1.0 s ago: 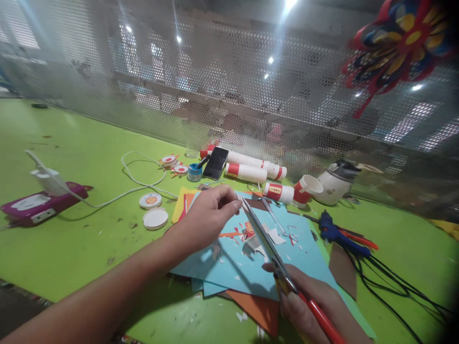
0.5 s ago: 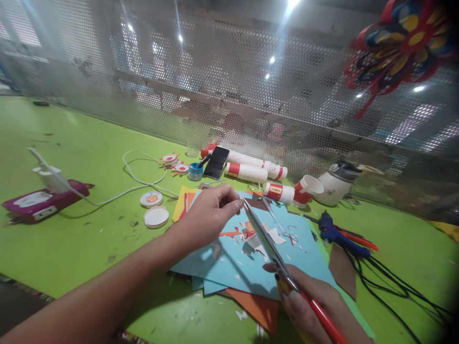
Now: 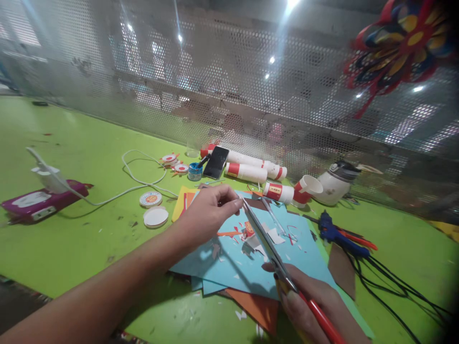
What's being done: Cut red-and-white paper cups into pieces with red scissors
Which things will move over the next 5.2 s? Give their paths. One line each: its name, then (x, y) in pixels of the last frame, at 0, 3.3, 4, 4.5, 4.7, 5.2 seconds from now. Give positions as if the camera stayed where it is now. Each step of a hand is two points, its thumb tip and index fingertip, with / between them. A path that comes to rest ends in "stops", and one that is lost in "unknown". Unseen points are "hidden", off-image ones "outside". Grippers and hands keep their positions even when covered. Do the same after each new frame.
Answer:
red-handled scissors: (282, 272) (291, 263) (262, 265) (272, 268) stops
small red-and-white paper cup piece: (240, 204) (242, 203) (254, 226) (270, 251) (271, 252) (273, 254)
left hand: (245, 202)/(239, 211) (245, 200)/(241, 208) (261, 224)/(252, 231) (273, 251)/(266, 257) (274, 251)/(267, 256) (277, 253)/(270, 258)
right hand: (282, 294)/(263, 271) (280, 276)/(272, 259) (273, 273)/(266, 252) (275, 268)/(267, 280) (277, 269)/(270, 285) (279, 268)/(278, 291)

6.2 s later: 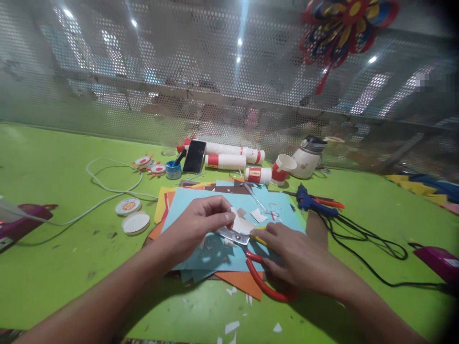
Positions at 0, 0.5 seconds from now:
right hand: (265, 254)/(252, 239) (269, 262)/(249, 244)

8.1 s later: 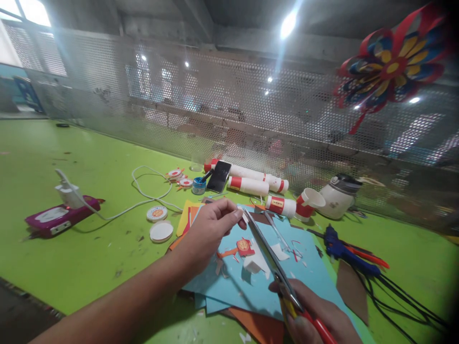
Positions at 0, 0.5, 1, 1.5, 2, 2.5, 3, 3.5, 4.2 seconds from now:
red-handled scissors: hidden (285, 280) (289, 265) (287, 269) (283, 266) (289, 270) (297, 274) (298, 277) hidden
small red-and-white paper cup piece: (242, 219) (242, 219) (244, 224) (246, 236) (244, 232) (243, 234) (245, 237) stops
left hand: (245, 211)/(242, 222) (245, 212)/(239, 222) (248, 217)/(244, 226) (249, 233)/(241, 232) (248, 232)/(241, 224) (249, 233)/(245, 234) (251, 235)/(248, 236) stops

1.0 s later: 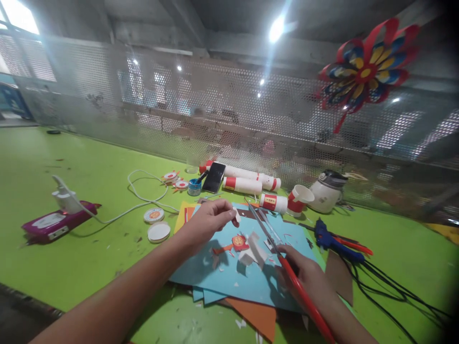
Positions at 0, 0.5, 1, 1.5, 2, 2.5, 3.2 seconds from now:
red-handled scissors: (280, 255) (278, 259) (274, 256) (279, 259) (286, 262) (287, 264) hidden
small red-and-white paper cup piece: (236, 219) (239, 230) (237, 227) (236, 229) stops
left hand: (239, 212)/(236, 221) (242, 227)/(234, 226) (240, 226)/(234, 219) (241, 226)/(238, 228) (243, 228)/(241, 230) stops
right hand: (277, 266)/(270, 254) (278, 276)/(268, 258) (281, 279)/(266, 259) (283, 277)/(272, 265) (288, 286)/(279, 272) (288, 288)/(278, 269) unknown

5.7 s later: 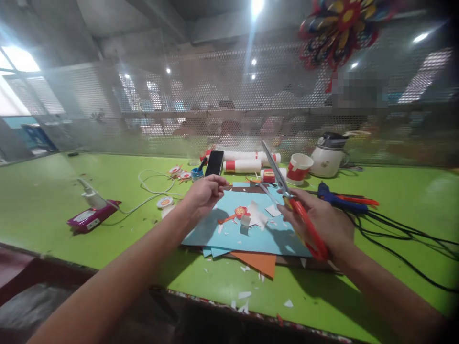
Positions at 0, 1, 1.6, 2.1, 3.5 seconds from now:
red-handled scissors: (288, 195) (279, 204) (270, 209) (274, 202) (274, 205)
left hand: (218, 195)/(224, 183) (253, 180)/(268, 179) (270, 217)/(263, 198) (175, 203)/(176, 197) (241, 233)/(246, 232)
right hand: (281, 208)/(277, 194) (274, 213)/(271, 195) (265, 220)/(262, 201) (268, 216)/(267, 200) (270, 217)/(265, 202)

